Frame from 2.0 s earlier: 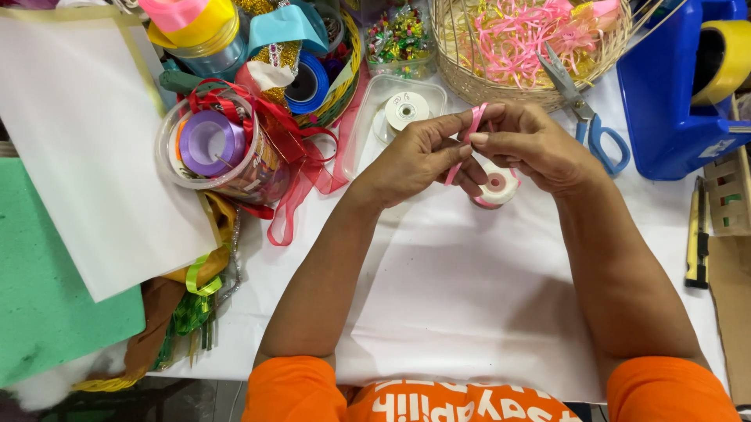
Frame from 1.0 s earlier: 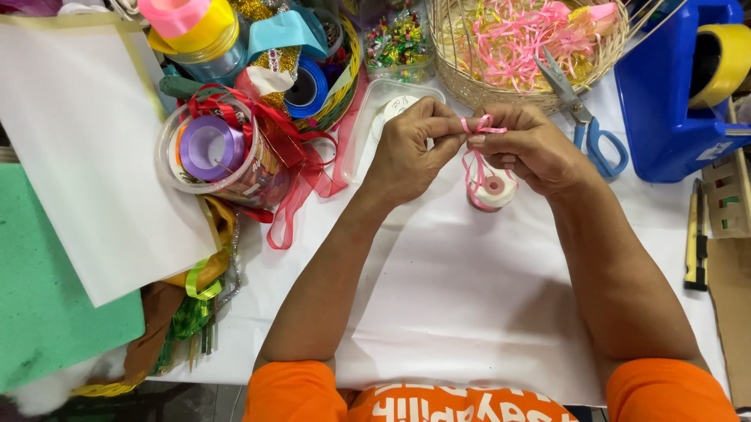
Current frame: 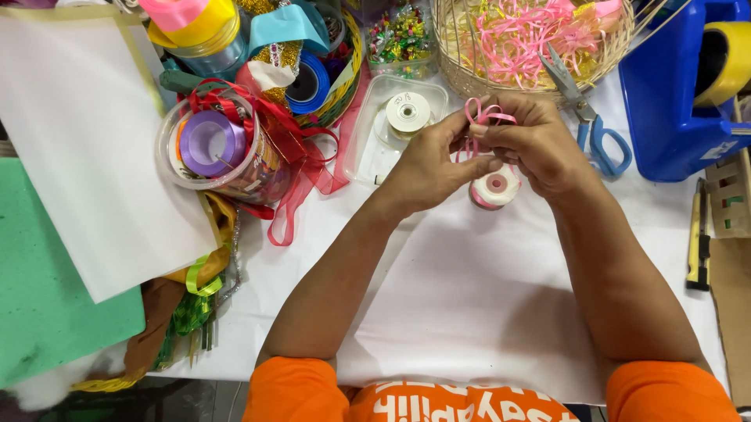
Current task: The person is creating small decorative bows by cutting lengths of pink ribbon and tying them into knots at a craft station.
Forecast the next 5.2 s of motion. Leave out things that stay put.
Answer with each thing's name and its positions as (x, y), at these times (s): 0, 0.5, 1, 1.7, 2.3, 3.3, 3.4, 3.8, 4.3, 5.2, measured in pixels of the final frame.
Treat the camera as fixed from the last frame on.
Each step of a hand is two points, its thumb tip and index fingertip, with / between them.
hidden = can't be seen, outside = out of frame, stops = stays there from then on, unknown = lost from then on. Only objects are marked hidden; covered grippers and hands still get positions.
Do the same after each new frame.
pink ribbon bow: (479, 121) (476, 119) (477, 115) (464, 140) (464, 134) (434, 95) (428, 91) (429, 93) (429, 98) (442, 104)
blue-handled scissors: (586, 114) (586, 114) (586, 114) (586, 114) (586, 114) (592, 126) (574, 157) (474, 215) (465, 192) (471, 164)
left hand: (499, 167)/(489, 106) (477, 149)/(479, 142) (457, 136)/(471, 137) (466, 145)/(477, 153) (464, 142)/(474, 154) (417, 107)/(409, 134) (411, 103)/(406, 124) (410, 110)/(411, 113) (411, 118)/(408, 125) (415, 132)/(416, 145)
right hand: (467, 129)/(477, 128) (465, 128)/(471, 130) (465, 123)/(470, 124) (513, 100)/(503, 76) (580, 63)/(578, 49) (587, 184)/(582, 165) (581, 223)/(562, 202) (513, 253)/(473, 265) (500, 219)/(466, 235) (502, 191)/(470, 210)

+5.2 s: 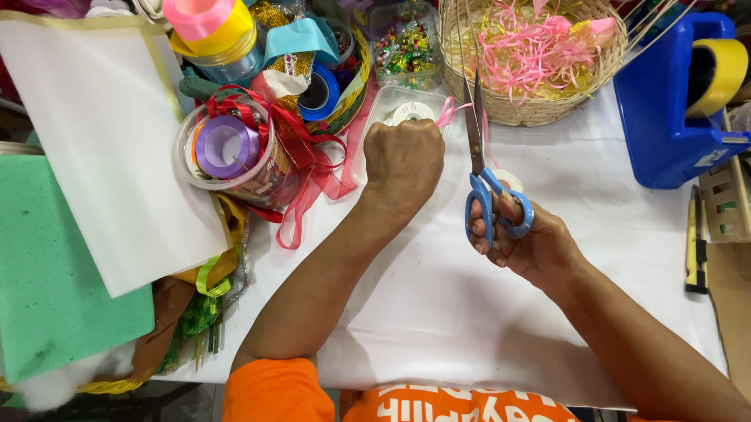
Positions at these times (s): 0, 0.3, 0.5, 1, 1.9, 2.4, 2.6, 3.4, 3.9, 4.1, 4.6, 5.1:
pink ribbon bow: (447, 114) (448, 116) (449, 118) (448, 115) (445, 110) (445, 102) (454, 107) (464, 114) (475, 133) (492, 150) stops
blue-handled scissors: (479, 166) (481, 166) (482, 164) (542, 133) (597, 122) stops
left hand: (421, 140)/(422, 152) (420, 144)/(422, 154) (420, 144)/(422, 155) (437, 129)/(436, 152) (448, 119)/(458, 119) (452, 108)/(461, 99) (462, 112)/(469, 102) (469, 121)/(478, 116) (478, 135)/(488, 140) (496, 160)/(501, 164) (494, 164)/(498, 168) (485, 161)/(494, 159)
right hand: (506, 195)/(474, 214) (509, 191)/(480, 211) (511, 188)/(484, 207) (539, 178)/(525, 179) (602, 171)/(622, 156) (468, 163)/(468, 138) (460, 155)/(457, 138) (468, 163)/(470, 169) (495, 139)/(491, 122) (486, 157)/(486, 145) (490, 152)/(494, 153) (483, 145)/(487, 152)

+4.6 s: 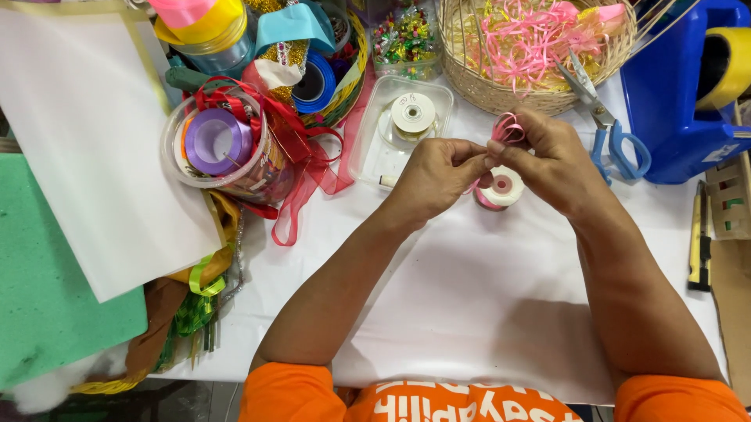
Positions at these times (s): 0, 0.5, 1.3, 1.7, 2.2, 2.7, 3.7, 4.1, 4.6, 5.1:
pink ribbon bow: (499, 141) (495, 138) (378, 88) (369, 86) (379, 95) (427, 124) (447, 119) (464, 130) (423, 107) (463, 128)
small white thread spool: (391, 181) (391, 181) (391, 181) (391, 181) (397, 174) hidden hidden (375, 140) stops
left hand: (497, 158)/(501, 163) (487, 156)/(497, 153) (382, 96)/(393, 95) (377, 92)/(389, 90) (381, 98)/(391, 100) (426, 135)/(432, 136) (446, 131)/(459, 132) (461, 137)/(476, 142) (420, 116)/(431, 116) (464, 136)/(473, 138)
right hand: (492, 146)/(497, 147) (485, 139)/(489, 146) (478, 134)/(491, 111) (406, 157)/(392, 149) (416, 127)/(413, 133) (447, 106)/(440, 109) (500, 132)/(498, 155) (512, 132)/(511, 157) (522, 125)/(542, 147) (505, 148)/(507, 147)

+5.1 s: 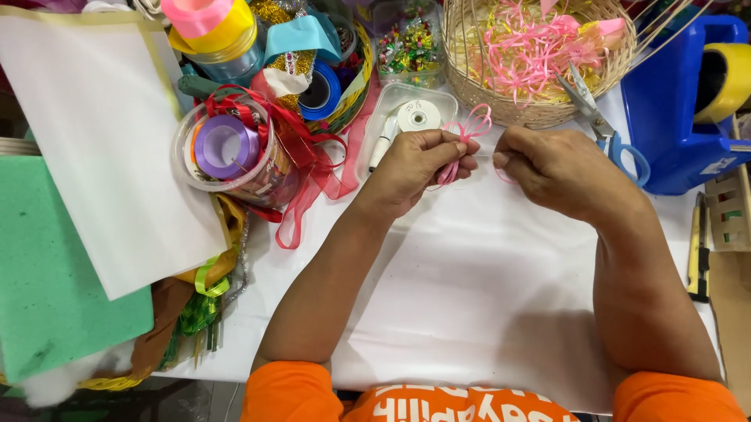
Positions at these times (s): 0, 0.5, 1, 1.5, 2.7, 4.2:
pink ribbon bow: (465, 140) (496, 210) (456, 131) (493, 227) (442, 183) (474, 171)
left hand: (465, 147)/(474, 149) (479, 206)/(483, 219) (440, 139)/(443, 149) (470, 212)/(466, 215) (425, 180)/(424, 185) (455, 162)/(450, 166)
right hand: (505, 159)/(508, 159) (500, 186)/(506, 191) (466, 182)/(470, 180) (477, 170)/(476, 173) (456, 193)/(459, 203) (466, 170)/(468, 179)

